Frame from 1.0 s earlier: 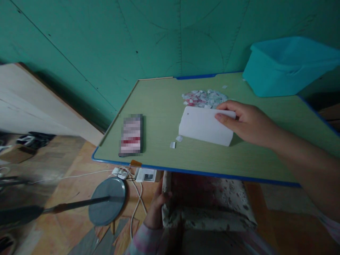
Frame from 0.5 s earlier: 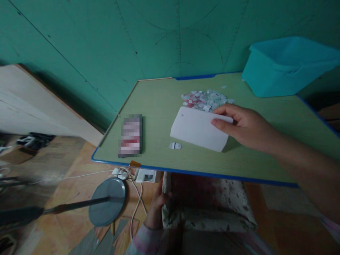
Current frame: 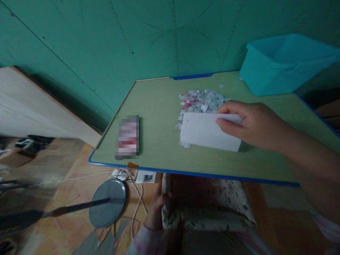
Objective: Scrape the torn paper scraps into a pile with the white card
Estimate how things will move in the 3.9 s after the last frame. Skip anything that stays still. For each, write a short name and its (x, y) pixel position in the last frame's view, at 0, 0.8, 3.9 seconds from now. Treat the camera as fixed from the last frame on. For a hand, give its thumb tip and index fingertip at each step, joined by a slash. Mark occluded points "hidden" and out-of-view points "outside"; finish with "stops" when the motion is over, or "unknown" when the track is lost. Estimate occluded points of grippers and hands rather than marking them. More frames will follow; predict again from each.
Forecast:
right hand: (218, 123)/(217, 121) (218, 119)/(220, 119) (216, 127)/(215, 131)

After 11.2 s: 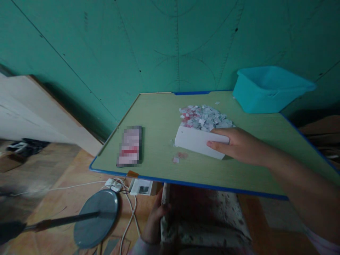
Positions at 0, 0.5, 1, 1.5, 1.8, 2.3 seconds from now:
white card: (202, 142) (204, 139) (205, 147) (209, 154) (212, 154) (220, 154)
right hand: (209, 143)/(209, 147) (209, 139)/(208, 142) (210, 145)/(212, 151) (213, 150)/(215, 155) (216, 151)/(215, 155) (221, 150)/(214, 148)

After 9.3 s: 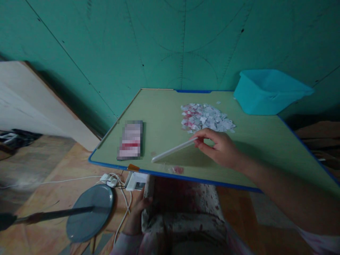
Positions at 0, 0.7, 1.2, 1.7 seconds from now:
white card: (174, 150) (173, 151) (180, 157) (191, 159)
right hand: (196, 142)/(193, 141) (196, 147)/(187, 146) (206, 147)/(194, 151) (212, 145)/(204, 147)

